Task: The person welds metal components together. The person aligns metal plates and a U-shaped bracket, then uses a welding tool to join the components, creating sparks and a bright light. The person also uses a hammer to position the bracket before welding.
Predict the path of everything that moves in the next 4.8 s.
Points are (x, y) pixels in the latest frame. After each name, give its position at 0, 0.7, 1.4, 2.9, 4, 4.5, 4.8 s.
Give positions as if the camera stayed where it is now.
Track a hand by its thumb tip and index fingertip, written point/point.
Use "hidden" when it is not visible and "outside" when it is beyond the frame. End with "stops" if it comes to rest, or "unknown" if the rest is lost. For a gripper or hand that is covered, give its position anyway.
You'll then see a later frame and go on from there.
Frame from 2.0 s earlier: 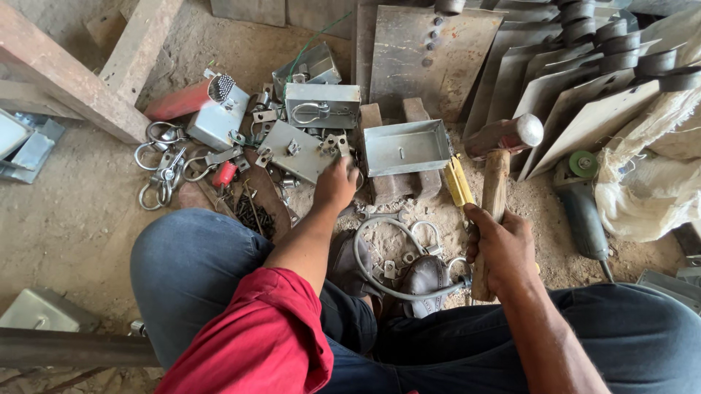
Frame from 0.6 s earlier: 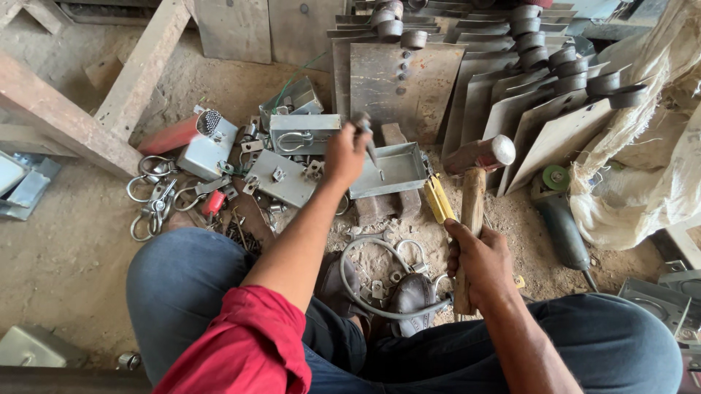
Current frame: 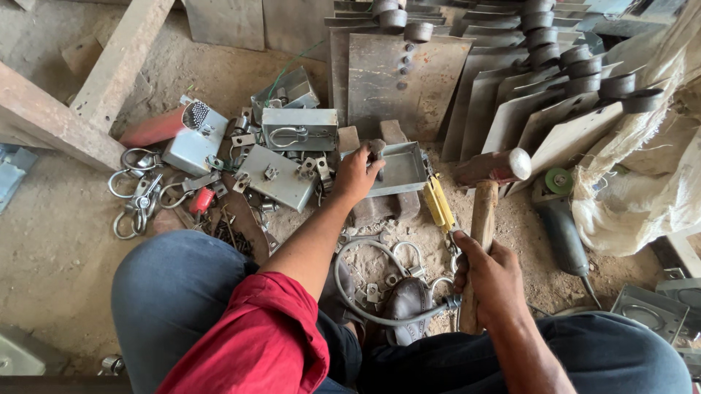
wooden-handled hammer: (484, 208) (494, 229) (375, 133) (451, 122) (383, 282) (385, 285) (403, 271)
steel chisel: (377, 159) (382, 155) (380, 152) (375, 135) (315, 244) (309, 246) (308, 247)
left hand: (384, 160)/(373, 151) (388, 163)/(383, 155) (384, 159)/(381, 151) (383, 138)/(379, 143) (320, 225)/(320, 219) (340, 241)/(342, 226) (356, 235)/(355, 225)
right hand: (458, 235)/(461, 253) (559, 275)/(508, 255) (410, 161)/(410, 193) (478, 149)/(473, 171) (385, 283)/(411, 287) (377, 285)/(401, 284) (408, 274)/(428, 281)

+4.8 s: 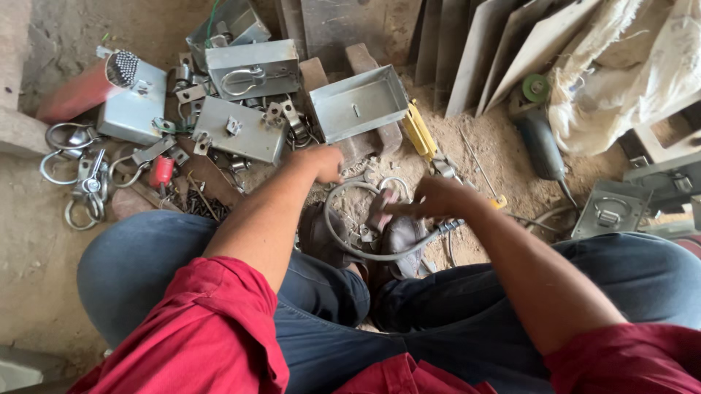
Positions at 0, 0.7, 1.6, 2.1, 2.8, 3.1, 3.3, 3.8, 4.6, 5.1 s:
wooden-handled hammer: (399, 209) (505, 154) (495, 183) stops
steel ring shackle with hinged bracket: (394, 190) (394, 190) (394, 190) (386, 198) (409, 166) (389, 146) (359, 137) (331, 158) (309, 127) (321, 117)
left hand: (342, 185)/(338, 175) (349, 163)/(354, 129) (339, 167)/(346, 135) (338, 173)/(346, 139) (331, 163)/(338, 130) (339, 149)/(332, 116) (326, 136)/(312, 111) (312, 133)/(303, 104) (330, 93)/(335, 123) (324, 89)/(328, 109)
right hand: (400, 213)/(419, 217) (492, 153)/(500, 164) (393, 187)/(391, 176) (391, 197)/(396, 185) (421, 148)/(418, 151) (403, 115)/(398, 116) (392, 105)/(379, 97) (347, 146)/(343, 149) (357, 149)/(360, 155) (368, 188)/(368, 179)

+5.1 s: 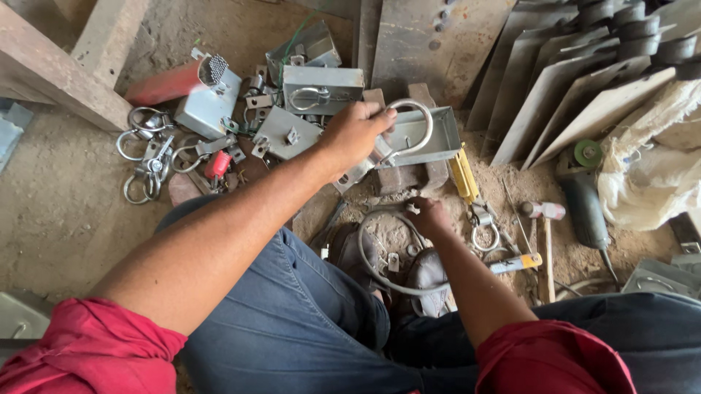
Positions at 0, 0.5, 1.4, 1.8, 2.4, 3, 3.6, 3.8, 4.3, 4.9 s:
steel ring shackle with hinged bracket: (392, 142) (394, 138) (354, 119) (410, 125) (409, 147) (415, 148) (414, 157) (420, 165) (425, 165) (406, 149)
open-ended wrench: (387, 207) (379, 207) outside (564, 167) (450, 203) (428, 175) (419, 191) (420, 200) (426, 205) (452, 186)
left hand: (392, 113)/(390, 133) (394, 104)/(392, 128) (340, 75)/(350, 100) (387, 81)/(399, 106) (388, 107)/(401, 129) (390, 105)/(400, 137) (405, 105)/(421, 150) (418, 108)/(434, 158) (434, 123)/(420, 169) (401, 100)/(389, 151)
right hand: (405, 214)/(406, 205) (399, 207)/(408, 201) (572, 143)/(583, 89) (528, 202)/(512, 194) (440, 223)/(434, 227) (431, 210)/(421, 227) (424, 221)/(420, 244) (422, 224)/(424, 262) (420, 229)/(437, 263) (452, 210)/(438, 244)

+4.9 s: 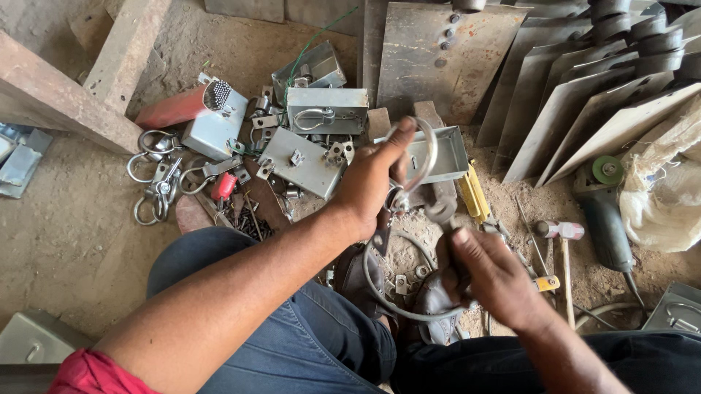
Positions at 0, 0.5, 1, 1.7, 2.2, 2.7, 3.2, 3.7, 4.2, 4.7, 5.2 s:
steel ring shackle with hinged bracket: (406, 177) (406, 176) (419, 182) (406, 164) (435, 170) (420, 187) (420, 161) (456, 163) (425, 193) (412, 160) (419, 168)
open-ended wrench: (450, 230) (413, 244) (423, 244) (464, 213) (476, 209) (488, 207) (507, 195) (527, 182) (549, 168) (623, 191) outside
left hand: (401, 127)/(390, 177) (379, 124)/(389, 169) (409, 127)/(405, 183) (388, 128)/(405, 152) (434, 146)/(438, 160) (428, 152)/(413, 159) (407, 152)/(408, 168) (428, 160)/(429, 177) (432, 179)/(412, 181) (387, 130)/(388, 150) (393, 131)/(397, 152)
right hand: (457, 238)/(443, 273) (421, 247)/(408, 280) (424, 249)/(428, 288) (448, 228)/(438, 233) (449, 227)/(449, 230) (459, 237)/(461, 232) (593, 201)/(577, 199) (557, 226)/(548, 222) (529, 201)/(506, 215) (545, 210)/(527, 216) (536, 225)/(522, 237)

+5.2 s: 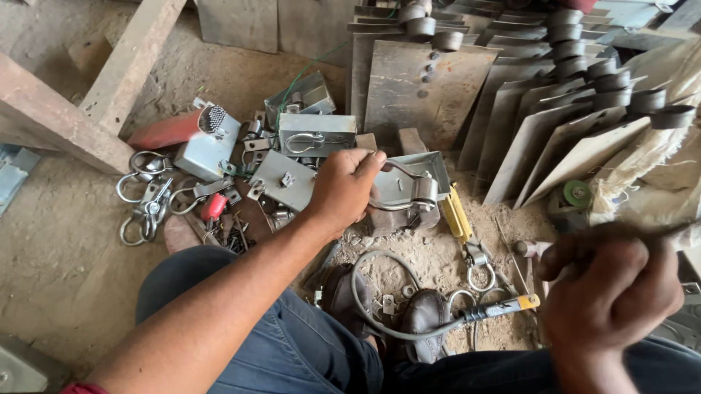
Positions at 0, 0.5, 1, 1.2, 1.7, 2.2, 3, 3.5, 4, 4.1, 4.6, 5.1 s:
steel ring shackle with hinged bracket: (405, 189) (414, 182) (426, 196) (420, 209) (431, 235) (417, 214) (428, 220) (429, 224) (449, 230) (452, 230) (426, 220) (425, 213)
open-ended wrench: (663, 234) (514, 195) (570, 269) (524, 205) (515, 212) (506, 219) (519, 223) (454, 246) (539, 206) (525, 208) (555, 209) (462, 235)
left hand: (381, 156)/(385, 174) (378, 168)/(394, 177) (383, 189)/(391, 180) (382, 189)/(389, 179) (414, 179)/(428, 184) (414, 183)/(424, 177) (410, 190)/(439, 207) (422, 199)/(430, 172) (426, 201)/(447, 177) (428, 201)/(452, 179) (411, 188)/(447, 183) (426, 247)/(446, 184)
right hand: (515, 243)/(503, 254) (519, 232)/(496, 244) (465, 250)/(468, 269) (489, 239)/(476, 258) (486, 238)/(445, 239) (472, 241)/(476, 235) (484, 243)/(480, 237) (415, 266)/(447, 238) (518, 214)/(512, 222) (523, 213)/(513, 224) (545, 225)/(512, 232) (472, 238)/(455, 262)

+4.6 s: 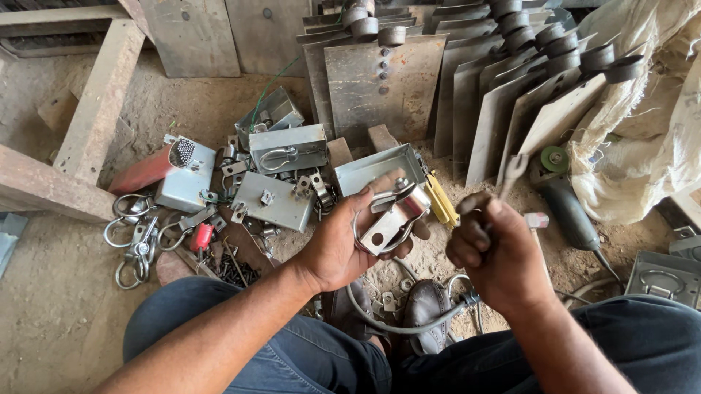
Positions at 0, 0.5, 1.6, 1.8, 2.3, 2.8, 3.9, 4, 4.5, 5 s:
steel ring shackle with hinged bracket: (390, 218) (389, 211) (393, 225) (396, 227) (386, 201) (384, 212) (386, 287) (388, 276) (382, 195) (383, 200)
open-ended wrench: (507, 186) (430, 226) (420, 238) (420, 240) (439, 224) (452, 228) (467, 200) (469, 199) (478, 196) hidden
left hand: (367, 189)/(405, 178) (394, 244)/(405, 179) (390, 240)/(404, 180) (395, 241)/(408, 178) (381, 218)/(392, 163) (397, 225)/(399, 175) (333, 253)/(345, 235) (344, 260)/(357, 244) (374, 181)/(367, 186) (365, 178)/(354, 217)
right hand: (500, 203)/(473, 214) (439, 227)/(428, 253) (430, 243)/(424, 276) (429, 246)/(421, 278) (437, 237)/(434, 263) (395, 263)/(437, 240) (452, 205)/(446, 210) (459, 200)/(441, 208) (459, 216)/(451, 195) (438, 247)/(432, 268)

